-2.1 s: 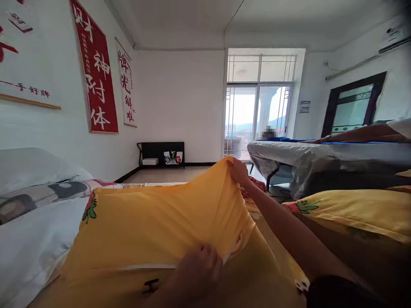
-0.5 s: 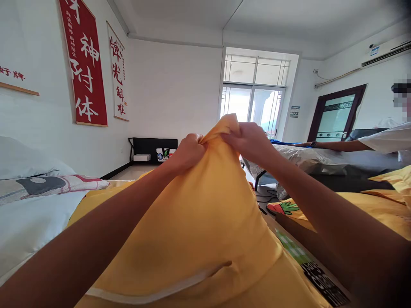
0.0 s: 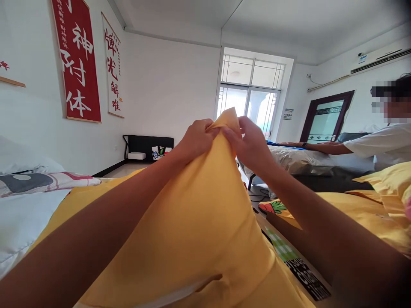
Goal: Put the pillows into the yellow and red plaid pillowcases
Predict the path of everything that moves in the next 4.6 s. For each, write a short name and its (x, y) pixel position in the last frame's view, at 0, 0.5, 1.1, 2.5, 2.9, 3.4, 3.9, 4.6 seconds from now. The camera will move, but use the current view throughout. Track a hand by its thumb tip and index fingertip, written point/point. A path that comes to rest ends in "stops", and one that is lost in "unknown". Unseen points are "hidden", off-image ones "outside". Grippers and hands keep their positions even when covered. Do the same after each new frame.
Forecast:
pillow in yellow "Hi" pillowcase: (167, 248) (184, 245) (185, 246) (178, 244) (164, 251) (144, 253) (140, 249) (139, 269)
left hand: (219, 128)/(210, 136) (220, 141)/(214, 147) (215, 153)/(216, 153) (201, 188)/(195, 195) (207, 185)/(195, 197) (195, 185)/(188, 196) (184, 187)/(178, 196) (194, 189)/(188, 192)
right hand: (223, 128)/(229, 133) (218, 170)/(220, 170) (232, 180)/(228, 184) (230, 177)/(231, 179) (224, 170)/(225, 176) (219, 169)/(222, 178) (206, 259)/(200, 258) (217, 300)/(215, 294)

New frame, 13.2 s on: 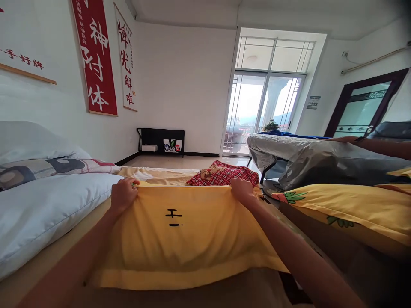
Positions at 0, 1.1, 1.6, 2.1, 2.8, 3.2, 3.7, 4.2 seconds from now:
left hand: (134, 189)/(139, 185) (154, 208)/(153, 208) (156, 209)/(152, 214) (158, 211)/(153, 212) (152, 200)/(152, 203) (154, 193)/(153, 195) (155, 197)/(153, 202) (151, 202)/(148, 210)

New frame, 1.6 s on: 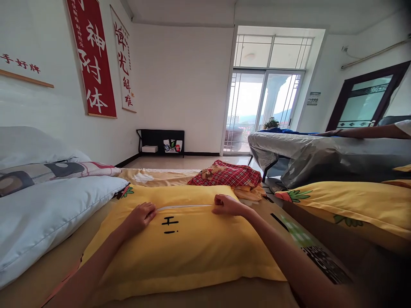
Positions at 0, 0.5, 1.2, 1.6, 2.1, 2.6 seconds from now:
pillow in yellow "Hi" pillowcase: (180, 228) (182, 229) (177, 224) (179, 219) (178, 220) (176, 227)
left hand: (156, 212)/(152, 218) (159, 214)/(153, 215) (152, 203)/(153, 206) (154, 195)/(153, 197) (156, 200)/(153, 205) (151, 205)/(148, 213)
right hand: (214, 212)/(217, 207) (224, 214)/(222, 209) (214, 199)/(215, 203) (213, 196)/(214, 198) (211, 200)/(212, 203) (212, 204)/(213, 209)

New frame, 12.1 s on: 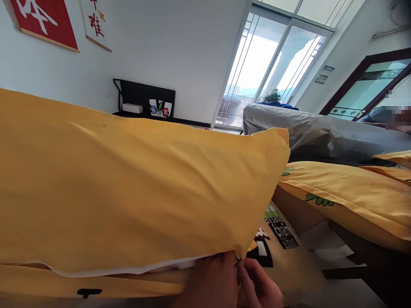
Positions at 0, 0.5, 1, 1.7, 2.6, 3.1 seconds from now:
pillow in yellow "Hi" pillowcase: (135, 210) (135, 206) (134, 206) (140, 201) (144, 201) (150, 202)
left hand: (227, 271)/(235, 267) (230, 273)/(236, 264) (230, 272)/(237, 263) (216, 240)/(220, 240) (209, 246)/(215, 251) (146, 255)/(161, 259)

